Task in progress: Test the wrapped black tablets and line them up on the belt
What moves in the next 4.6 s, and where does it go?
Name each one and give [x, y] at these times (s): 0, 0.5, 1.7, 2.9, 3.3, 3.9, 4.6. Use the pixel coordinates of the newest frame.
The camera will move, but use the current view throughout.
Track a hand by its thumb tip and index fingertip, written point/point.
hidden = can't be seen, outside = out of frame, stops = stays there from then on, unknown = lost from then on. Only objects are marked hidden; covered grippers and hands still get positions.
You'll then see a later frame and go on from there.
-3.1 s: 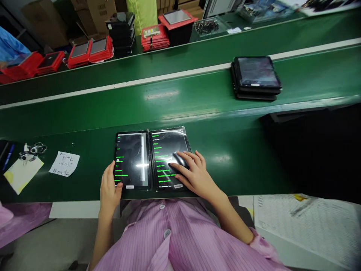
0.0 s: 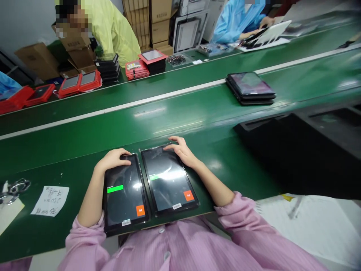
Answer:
left hand: [131, 160]/[132, 155] [130, 155]/[130, 153] [138, 151]/[138, 154] [131, 159]/[135, 148] [130, 172]/[134, 146] [130, 180]/[136, 151] [129, 179]/[139, 163]
right hand: [174, 149]/[164, 150] [177, 145]/[166, 148] [173, 141]/[172, 146] [174, 145]/[167, 150] [168, 169]/[165, 139] [171, 167]/[173, 140] [178, 163]/[179, 157]

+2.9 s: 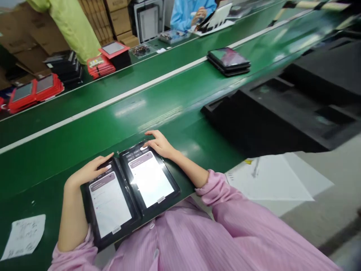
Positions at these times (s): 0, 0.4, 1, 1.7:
left hand: [109, 165]/[113, 153] [109, 180]/[110, 151] [111, 187]/[113, 156] [111, 186]/[119, 167]
right hand: [147, 141]/[143, 146] [147, 166]/[139, 136] [150, 163]/[147, 136] [156, 157]/[157, 151]

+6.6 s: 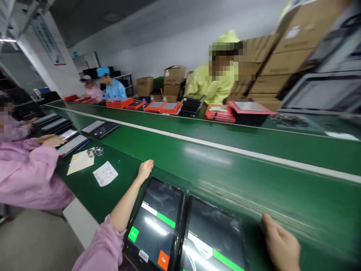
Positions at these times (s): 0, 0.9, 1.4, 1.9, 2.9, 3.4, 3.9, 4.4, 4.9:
wrapped black tablet: [155, 224] [155, 224] [155, 224] [155, 224] [155, 224] [151, 220] [143, 211] [136, 216] [189, 203]
wrapped black tablet: [214, 241] [214, 241] [214, 241] [214, 241] [214, 241] [206, 258] [184, 236] [157, 221] [215, 207]
left hand: [152, 160]/[152, 168] [140, 192]/[141, 180] [151, 208]/[157, 189] [186, 213]/[184, 201] [181, 199]/[187, 197] [178, 182]/[181, 187] [137, 163]/[150, 164] [128, 198]/[142, 193] [181, 182]/[180, 175]

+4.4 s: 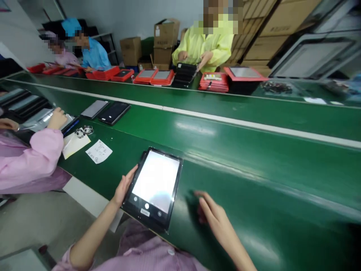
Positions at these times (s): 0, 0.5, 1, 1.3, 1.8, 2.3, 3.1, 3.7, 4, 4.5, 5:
wrapped black tablet: [135, 184] [181, 168] hidden hidden hidden hidden hidden hidden hidden hidden hidden
wrapped black tablet: [155, 186] [202, 168] [208, 125] stops
left hand: [125, 172]/[139, 165] [175, 152]/[174, 146] unknown

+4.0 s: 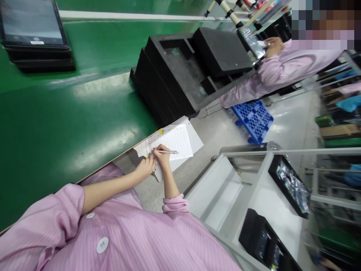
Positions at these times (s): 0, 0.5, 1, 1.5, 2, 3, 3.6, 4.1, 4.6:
white pen: [166, 152] [166, 152] [166, 152] [166, 152] [166, 152] [167, 152] [167, 152] [167, 152] [178, 149]
right hand: [154, 148]/[158, 153] [154, 149]/[157, 154] [154, 149]/[158, 154] [154, 149]/[157, 154] [154, 149]/[158, 154] [155, 149]/[159, 153] [155, 149]/[159, 154] [155, 149]/[159, 154] [167, 144]/[169, 150]

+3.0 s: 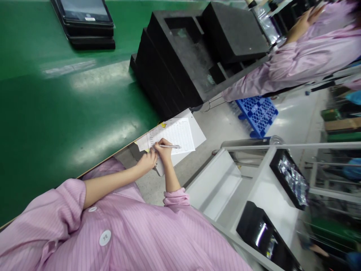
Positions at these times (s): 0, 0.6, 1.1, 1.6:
white pen: [169, 146] [169, 146] [169, 146] [181, 143]
right hand: [156, 143]/[160, 148] [157, 143]/[161, 148] [156, 144]/[161, 148] [169, 138]/[171, 144]

